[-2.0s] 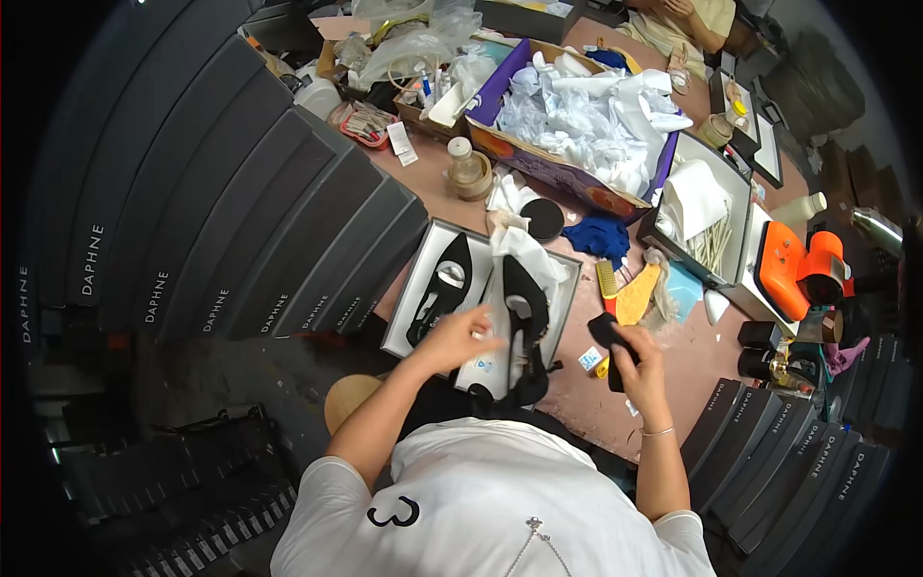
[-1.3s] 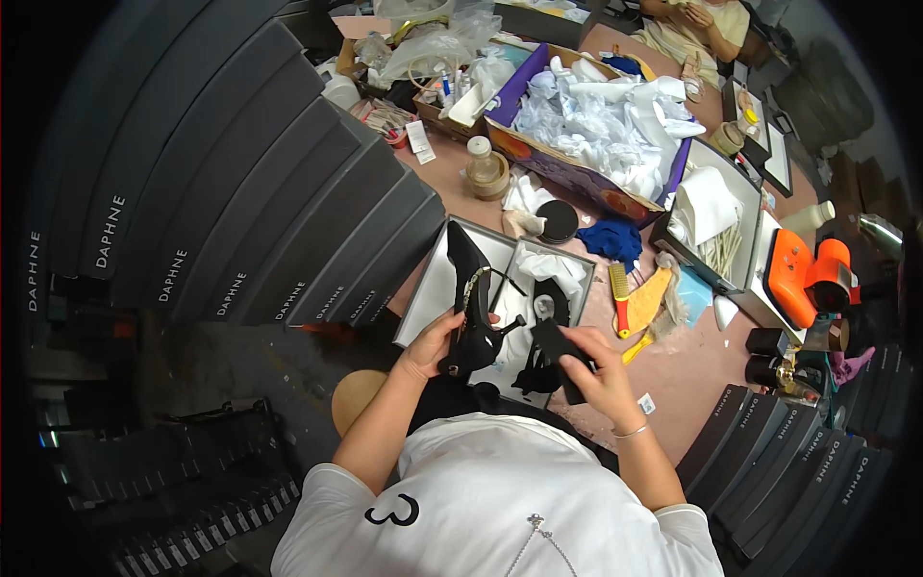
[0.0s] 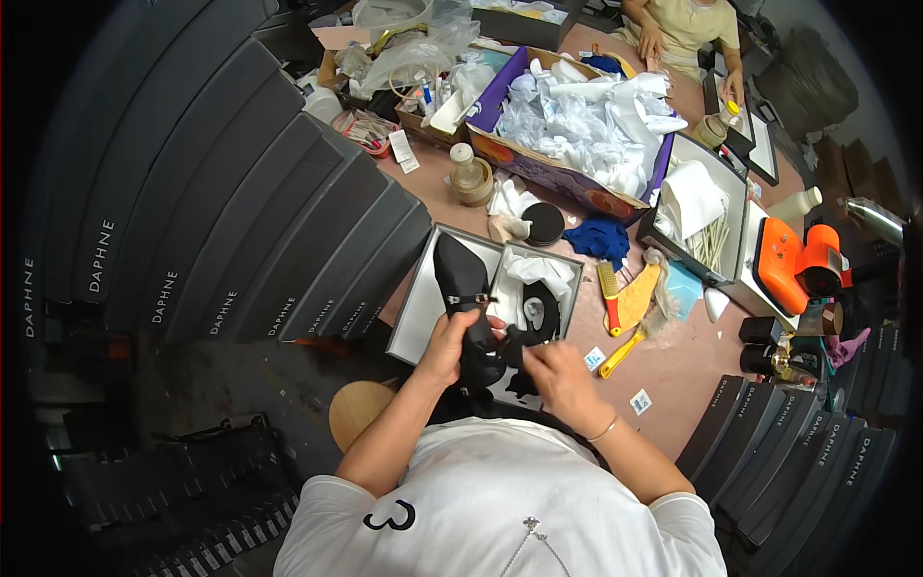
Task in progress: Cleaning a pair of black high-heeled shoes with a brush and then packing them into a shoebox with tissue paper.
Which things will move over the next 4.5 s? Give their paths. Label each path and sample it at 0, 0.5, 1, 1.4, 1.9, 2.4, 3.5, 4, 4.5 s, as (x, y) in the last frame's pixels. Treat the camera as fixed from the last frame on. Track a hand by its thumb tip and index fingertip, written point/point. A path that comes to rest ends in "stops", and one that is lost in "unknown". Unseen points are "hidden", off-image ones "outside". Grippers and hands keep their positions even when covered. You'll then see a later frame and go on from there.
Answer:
black high-heeled shoe: (469, 310) (476, 308) (474, 305) (473, 304) (489, 317) (493, 339) (531, 354) (529, 357) (515, 342)
black oval sponge pad: (516, 348) (505, 343) (517, 372) (534, 370) (585, 332) stops
left hand: (468, 309)/(489, 307) (464, 315)/(495, 321) (468, 292)/(489, 302) (463, 264)/(478, 276) (479, 279)/(500, 291) (469, 324)/(506, 333) (499, 320)/(549, 356) (493, 324)/(552, 358) (497, 317)/(539, 340)
right hand: (539, 373)/(523, 350) (527, 374)/(512, 349) (541, 388)/(528, 368) (556, 393)/(548, 371) (516, 388)/(499, 341) (519, 398)/(532, 362) (542, 331)/(567, 274) (532, 332)/(562, 265) (646, 353)/(661, 344)

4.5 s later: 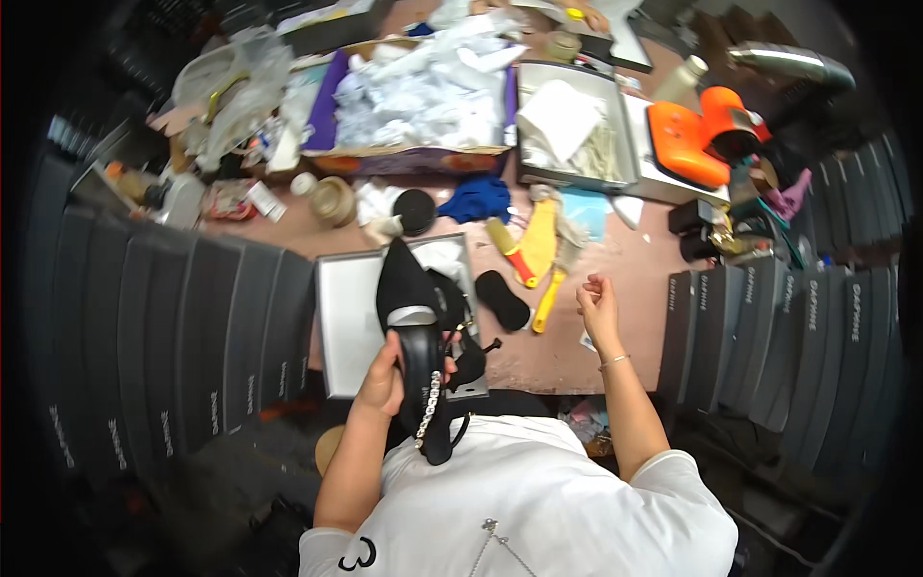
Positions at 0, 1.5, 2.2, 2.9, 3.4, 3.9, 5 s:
black high-heeled shoe: (415, 346) (424, 329) (457, 327) (405, 388) (469, 348) (511, 316) (355, 355)
yellow long-handled brush: (549, 297) (517, 207) (581, 279) stops
sheer beige cloth: (570, 239) (318, 414) (314, 480) (344, 464) (283, 312) hidden hidden
left hand: (385, 331)/(445, 331) (431, 348)/(396, 302) (477, 343)/(434, 305) (359, 447)/(341, 441) (327, 308)/(317, 291) (379, 152)/(369, 157) (333, 279)/(366, 289)
right hand: (577, 290)/(589, 275) (543, 235)/(535, 206) (495, 285)/(512, 207) (368, 362)/(372, 297) (467, 297)/(497, 252) (518, 275)/(535, 247) (391, 192)/(380, 187)

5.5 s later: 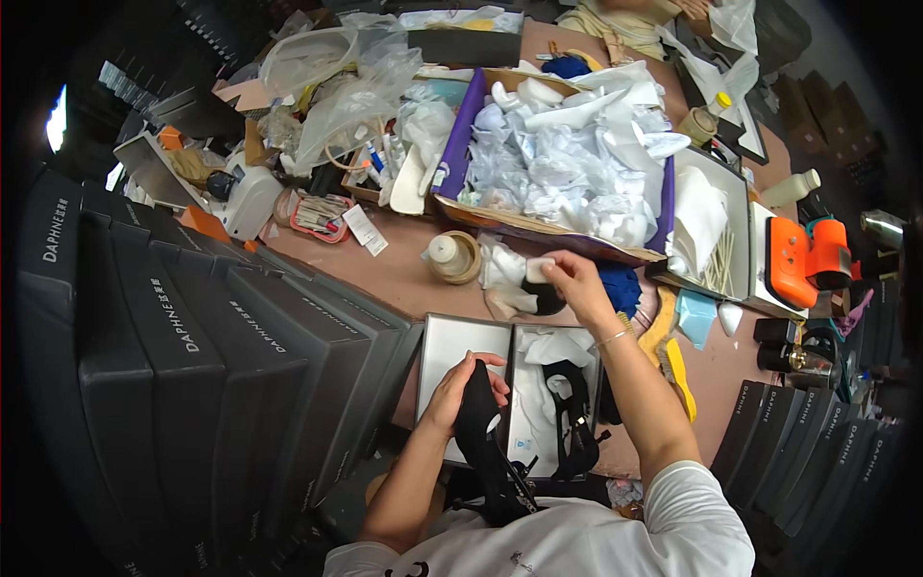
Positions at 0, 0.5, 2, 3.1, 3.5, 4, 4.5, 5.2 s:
black high-heeled shoe: (485, 437) (537, 471) (547, 478) (539, 482) (541, 480) (537, 472) (535, 474) (531, 477)
small pale rubber eraser: (538, 270) (612, 408) (569, 453) (554, 465) (556, 431) (566, 456) (554, 413) (536, 444)
left hand: (466, 351)/(501, 363) (532, 374)/(563, 381) (567, 377)/(586, 393) (554, 384)/(572, 410) (549, 387)/(569, 409) (549, 376)/(572, 405) (544, 379)/(565, 402) (536, 373)/(559, 398)
right hand: (544, 268)/(541, 264) (606, 417)/(612, 405) (569, 464)/(581, 459) (552, 469)/(567, 471) (548, 441)/(564, 440) (563, 463)/(568, 459) (547, 431)/(563, 430) (541, 451)/(550, 446)

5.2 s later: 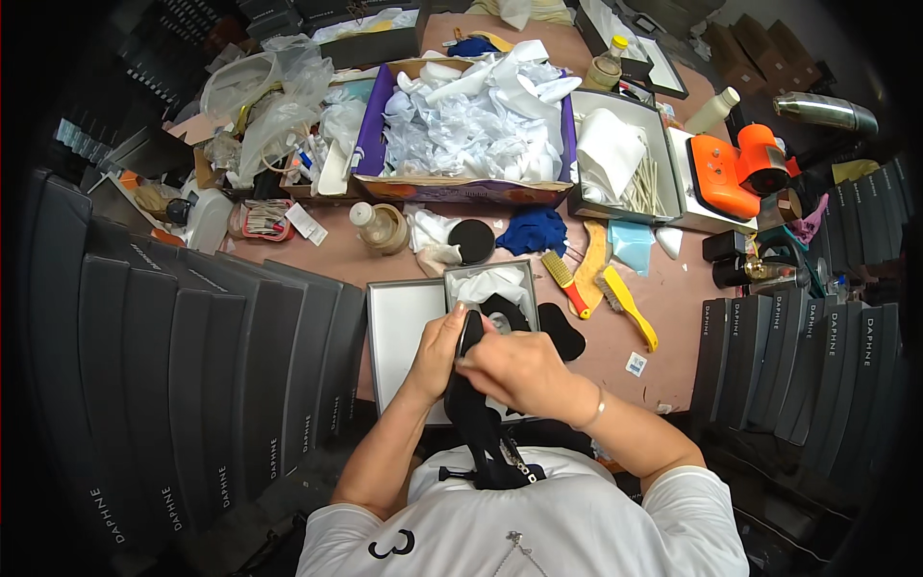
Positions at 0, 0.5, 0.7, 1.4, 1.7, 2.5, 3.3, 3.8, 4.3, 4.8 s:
black high-heeled shoe: (476, 407) (488, 378) (473, 374) (507, 384) (496, 411) (500, 372) (484, 435) (492, 441) (506, 420) (524, 389)
yellow long-handled brush: (627, 306) (627, 306) (628, 301) (604, 292) (540, 356) (529, 301) (509, 345) (475, 354) (567, 365) (626, 307)
left hand: (454, 299)/(487, 324) (439, 358)/(481, 349) (480, 396)/(464, 339) (500, 405)/(504, 345) (488, 417)/(510, 369) (506, 388)/(468, 330) (482, 444)/(466, 374) (494, 440)/(469, 380) (507, 398)/(515, 380) (526, 374)/(531, 354)
right hand: (470, 370)/(477, 363) (526, 232)/(535, 218) (606, 291)/(630, 260) (617, 345)/(613, 308) (576, 366)/(568, 341) (528, 360)/(535, 332) (481, 410)/(510, 361) (489, 386)/(506, 346) (612, 363)/(597, 342) (618, 356)/(609, 333)

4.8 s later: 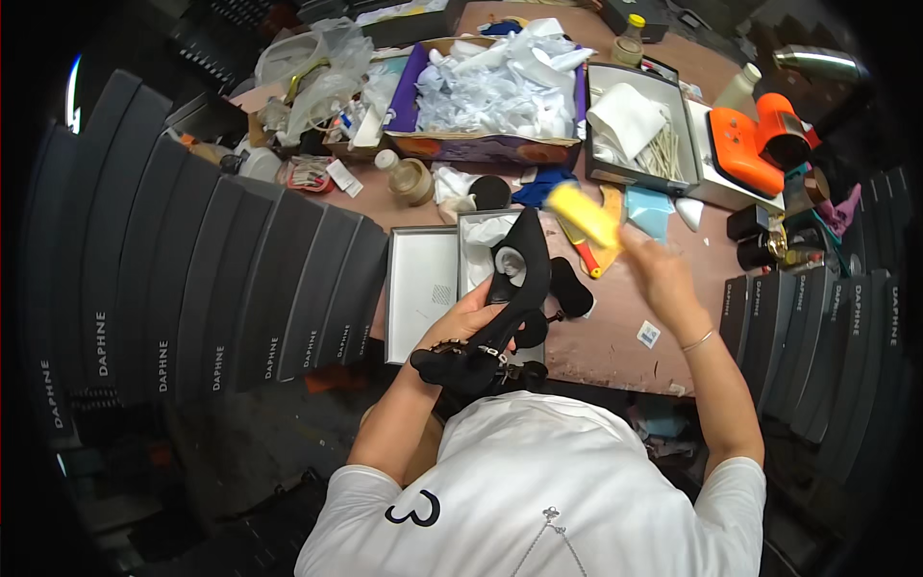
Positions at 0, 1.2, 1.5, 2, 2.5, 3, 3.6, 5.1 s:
black high-heeled shoe: (502, 310) (510, 291) (498, 349) (519, 356) (662, 300) (659, 308) stops
black high-heeled shoe: (516, 274) (516, 274) (516, 274) (516, 274) (516, 297) (507, 308) (524, 321) (503, 328)
yellow long-handled brush: (594, 222) (634, 290) stops
left hand: (510, 301)/(521, 289) (477, 334)/(451, 273) (494, 339)/(505, 314) (519, 318)/(530, 313) (517, 302)/(506, 299) (500, 301)/(520, 300) (441, 277)/(433, 249) (490, 327)/(521, 323)
right hand: (605, 294)/(592, 263) (531, 290)/(528, 271) (565, 277)/(536, 295) (599, 293)/(568, 302) (656, 339)/(662, 322) (524, 346)/(517, 302) (602, 300)/(583, 303) (518, 389)/(510, 366)

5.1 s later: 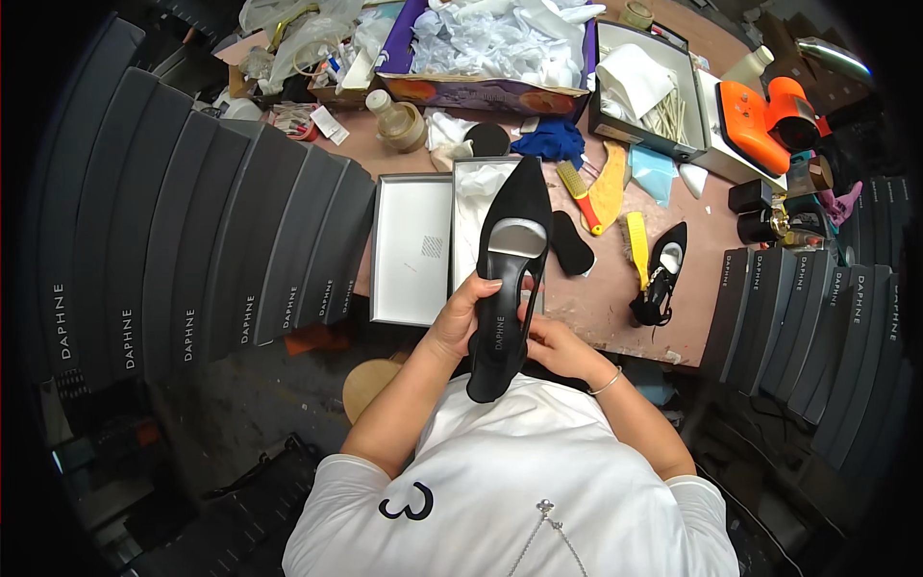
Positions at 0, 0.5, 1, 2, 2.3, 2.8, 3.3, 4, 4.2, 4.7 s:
black high-heeled shoe: (508, 281) (510, 295) (500, 296) (480, 274) (480, 278) (593, 284) (653, 288) (566, 307) (535, 314) (557, 277)
white tissue shoe bag: (479, 190) (479, 190) (479, 190) (479, 190) (479, 190) (479, 190) (470, 184) (489, 226) (492, 290) (558, 252)
left hand: (492, 279)/(524, 277) (491, 283)/(521, 293) (498, 296)/(519, 306) (498, 296)/(498, 285) (492, 295)/(497, 286) (498, 264)/(499, 249) (409, 185)/(402, 176) (480, 260)/(482, 248) (467, 248)/(471, 237) (550, 353)/(574, 343)
right hand: (517, 349)/(508, 323) (538, 303)/(534, 300) (525, 342)/(520, 314) (494, 362)/(483, 350) (493, 367)/(502, 297) (635, 340)/(621, 317) (695, 333)/(668, 315) (632, 331)/(591, 308) (609, 338)/(574, 319) (551, 333)/(552, 311)

